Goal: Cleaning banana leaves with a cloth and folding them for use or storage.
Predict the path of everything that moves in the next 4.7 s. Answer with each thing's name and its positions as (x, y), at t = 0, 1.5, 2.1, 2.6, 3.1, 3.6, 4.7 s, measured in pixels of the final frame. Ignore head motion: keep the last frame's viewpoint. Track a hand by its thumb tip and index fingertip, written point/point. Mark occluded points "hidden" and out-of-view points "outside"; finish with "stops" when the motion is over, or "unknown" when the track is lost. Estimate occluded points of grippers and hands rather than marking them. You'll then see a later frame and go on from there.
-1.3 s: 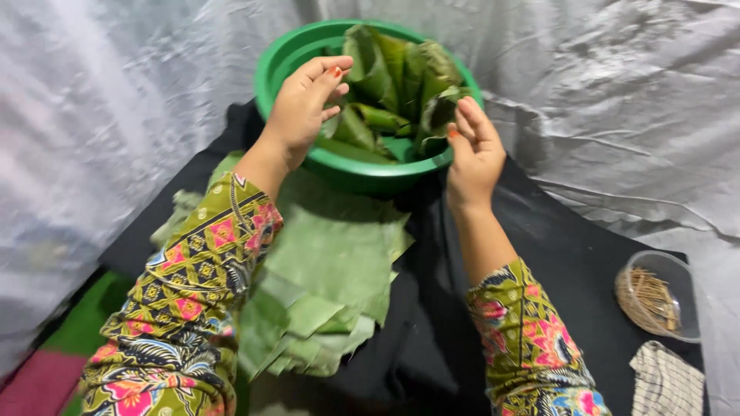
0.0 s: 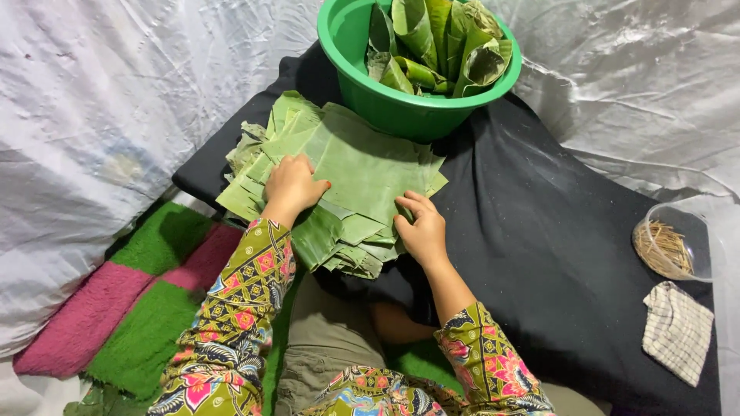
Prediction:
trapezoid banana leaf piece: (364, 168) (367, 169) (373, 169) (422, 181) (500, 202) (539, 238) (540, 234)
white checkered cloth: (678, 332) (678, 332) (678, 332) (678, 332) (678, 332) (678, 332) (677, 314)
left hand: (325, 186)/(308, 177) (300, 183)/(298, 170) (303, 183)/(303, 170) (349, 181)/(355, 165) (423, 199)/(434, 183) (473, 224)/(486, 210) (479, 246)/(487, 224)
right hand: (397, 219)/(398, 198) (419, 218)/(430, 203) (428, 217)/(431, 212) (481, 231)/(484, 226) (557, 261)/(563, 256) (594, 291)/(601, 286) (656, 319)/(673, 309)

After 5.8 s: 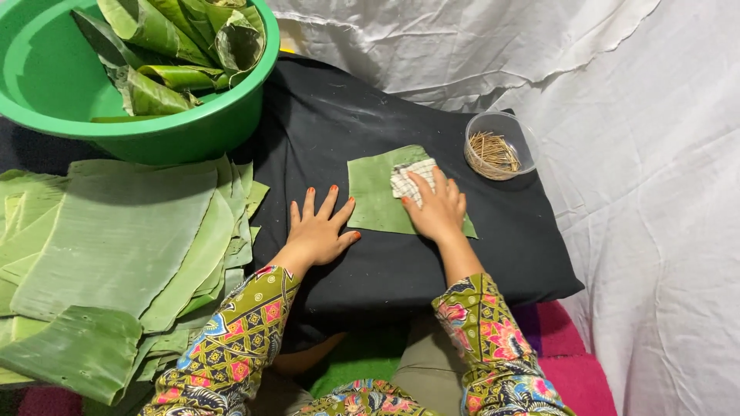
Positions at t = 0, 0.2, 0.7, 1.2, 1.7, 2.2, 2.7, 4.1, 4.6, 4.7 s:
white checkered cloth: (413, 180) (430, 178) (382, 169) (393, 163) (393, 158) (390, 160) (374, 169) (401, 193) (429, 189) (390, 189)
right hand: (405, 200)/(411, 176) (425, 198)/(428, 174) (380, 185)/(378, 164) (390, 181)/(389, 161) (392, 176)/(394, 155) (389, 176)/(389, 157) (378, 186)/(376, 165) (406, 213)/(402, 192) (432, 206)/(429, 190) (397, 207)/(392, 191)

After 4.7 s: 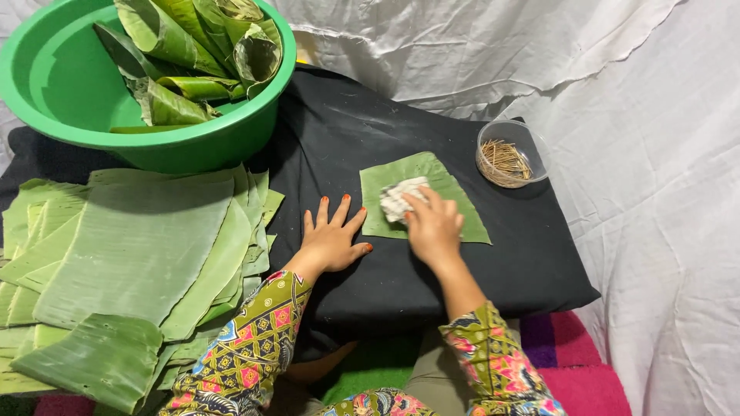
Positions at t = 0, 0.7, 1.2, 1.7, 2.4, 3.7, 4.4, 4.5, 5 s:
white checkered cloth: (404, 199) (452, 200) (378, 186) (422, 170) (402, 193) (454, 203) (412, 211) stops
right hand: (409, 215)/(404, 199) (449, 221)/(452, 196) (372, 207)/(375, 181) (416, 186)/(421, 166) (400, 212)/(403, 187) (454, 224)/(454, 203) (441, 208)/(437, 192) (464, 213)/(458, 194) (463, 219)/(459, 199)

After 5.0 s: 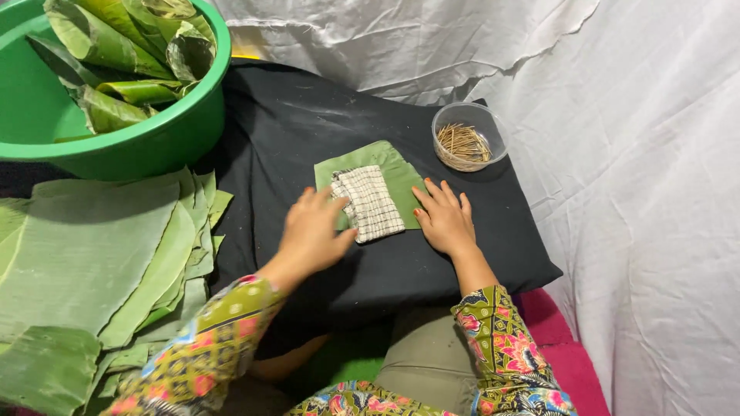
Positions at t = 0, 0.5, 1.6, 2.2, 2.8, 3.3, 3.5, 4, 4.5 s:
white checkered cloth: (368, 202) (358, 192) (369, 178) (343, 159) (336, 164) (371, 165) (373, 172) (323, 171) (383, 188)
left hand: (352, 234)/(345, 201) (395, 209)/(385, 193) (396, 198)/(390, 178) (357, 183)/(361, 157) (355, 179)/(353, 163) (383, 188)/(391, 160) (401, 190)/(392, 169) (337, 186)/(339, 169) (403, 208)/(400, 188)

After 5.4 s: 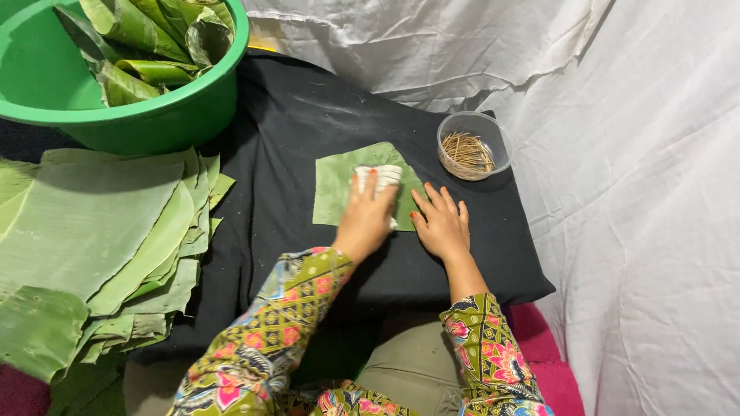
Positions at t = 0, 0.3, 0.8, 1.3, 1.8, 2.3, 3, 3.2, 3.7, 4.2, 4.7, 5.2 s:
white checkered cloth: (378, 187) (382, 194) (332, 188) (382, 166) (338, 162) (378, 174) (329, 177) (319, 171) (388, 193) (325, 184) (256, 156) (242, 164)
left hand: (390, 207)/(395, 186) (401, 214)/(400, 194) (345, 211)/(350, 189) (392, 186)/(398, 168) (362, 182)/(355, 161) (387, 197)/(393, 176) (346, 197)/(346, 175) (336, 201)/(338, 168) (401, 219)/(404, 194) (337, 214)/(345, 189) (283, 178)/(285, 161) (314, 233)/(317, 207)

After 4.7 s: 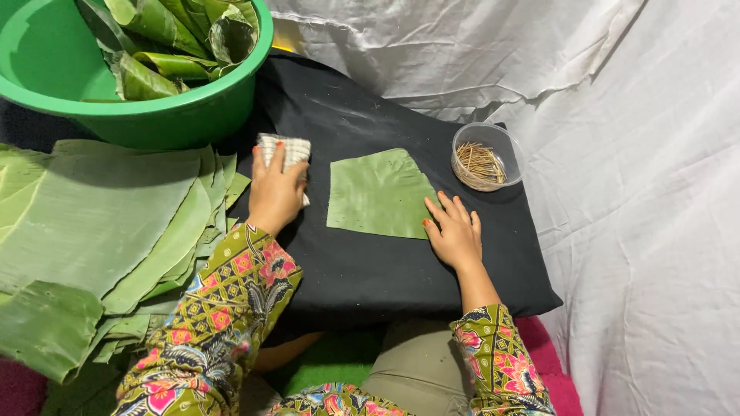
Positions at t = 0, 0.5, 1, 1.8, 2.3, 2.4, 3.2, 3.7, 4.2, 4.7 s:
left hand: (302, 183)/(304, 166) (331, 238)/(334, 212) (333, 228)/(339, 205) (333, 223)/(352, 181) (341, 208)/(339, 209) (338, 202)/(339, 201) (313, 172)/(317, 169) (310, 175)/(313, 169) (305, 182)/(305, 170) (295, 194)/(290, 163)
right hand: (428, 220)/(427, 200) (427, 222)/(428, 202) (426, 221)/(426, 202) (426, 223)/(427, 203) (413, 236)/(424, 204) (408, 247)/(418, 209) (467, 199)/(464, 205) (419, 198)/(429, 179) (425, 190)/(439, 162) (421, 195)/(424, 172)

